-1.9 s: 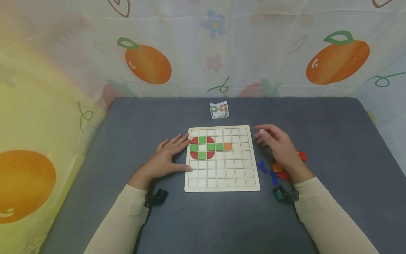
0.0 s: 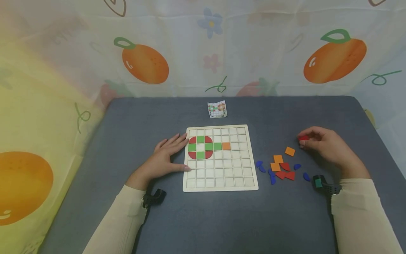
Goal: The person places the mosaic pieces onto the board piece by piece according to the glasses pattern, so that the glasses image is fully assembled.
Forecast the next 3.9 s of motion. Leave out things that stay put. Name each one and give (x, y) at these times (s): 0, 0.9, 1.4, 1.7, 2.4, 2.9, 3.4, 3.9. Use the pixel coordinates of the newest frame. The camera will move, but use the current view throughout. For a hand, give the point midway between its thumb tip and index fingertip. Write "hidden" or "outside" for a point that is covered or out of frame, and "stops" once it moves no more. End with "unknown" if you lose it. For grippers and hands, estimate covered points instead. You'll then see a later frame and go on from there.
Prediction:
red quarter-circle tile: (304, 138) (287, 130) (259, 136) (248, 139) (228, 137) stops
right hand: (294, 140) (278, 132) (255, 136) (246, 137) (226, 134) (224, 136) (222, 133) (245, 125)

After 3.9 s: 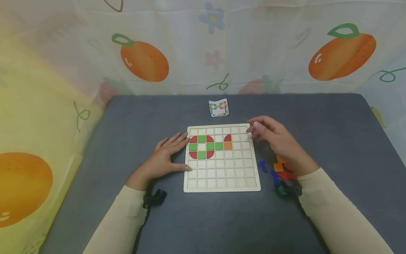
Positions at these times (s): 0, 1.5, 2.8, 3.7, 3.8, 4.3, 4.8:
red quarter-circle tile: (289, 167) (288, 167) (241, 156) (229, 153) stops
right hand: (247, 124) (284, 167) (239, 156) (225, 153) (226, 153) (228, 147) (258, 134)

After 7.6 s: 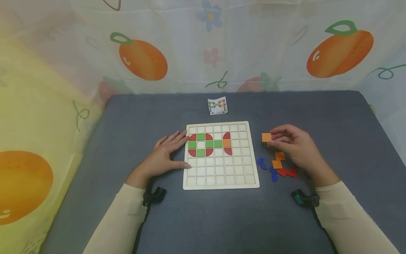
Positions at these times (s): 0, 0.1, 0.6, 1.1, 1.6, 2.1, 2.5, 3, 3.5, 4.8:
orange square tile: (266, 138) (264, 136) (247, 132) (237, 133) (235, 133) stops
right hand: (265, 138) (262, 137) (245, 131) (234, 133) (232, 133) (233, 133) (233, 133) (231, 134) (246, 121) (279, 167)

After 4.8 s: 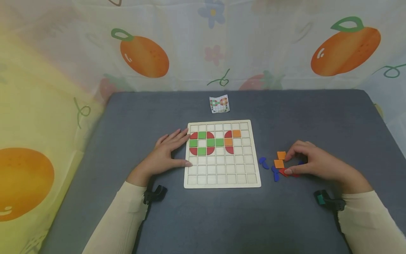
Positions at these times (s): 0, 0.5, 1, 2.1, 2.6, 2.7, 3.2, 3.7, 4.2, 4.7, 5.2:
red quarter-circle tile: (283, 171) (284, 169) (285, 153) (265, 134) (248, 132) (246, 132) stops
right hand: (281, 167) (279, 168) (278, 155) (260, 134) (244, 130) (243, 131) (242, 130) (243, 129) (260, 129) (274, 152) (272, 150)

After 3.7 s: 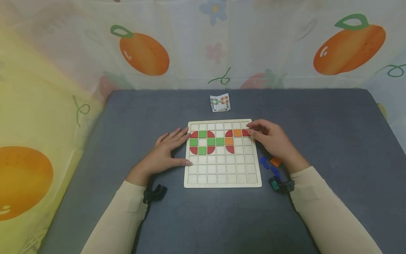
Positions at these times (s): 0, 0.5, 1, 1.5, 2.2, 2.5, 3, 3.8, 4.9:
orange square tile: (281, 153) (281, 153) (281, 153) (279, 149) (265, 139) (260, 139) (248, 140) stops
right hand: (244, 128) (261, 129) (275, 152) (273, 149) (263, 137) (257, 137) (246, 138) (248, 133) (268, 159)

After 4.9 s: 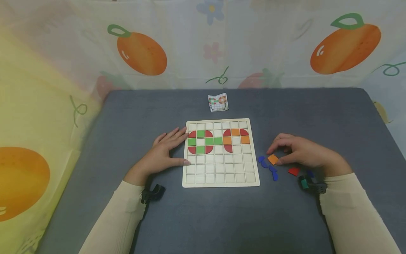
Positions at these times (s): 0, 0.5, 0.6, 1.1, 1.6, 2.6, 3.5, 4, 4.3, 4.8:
orange square tile: (273, 159) (271, 151) (271, 147) (265, 140) (253, 141) (237, 148) stops
right hand: (266, 158) (265, 150) (263, 146) (258, 140) (249, 141) (235, 147) (245, 135) (269, 128) (279, 141) (279, 153)

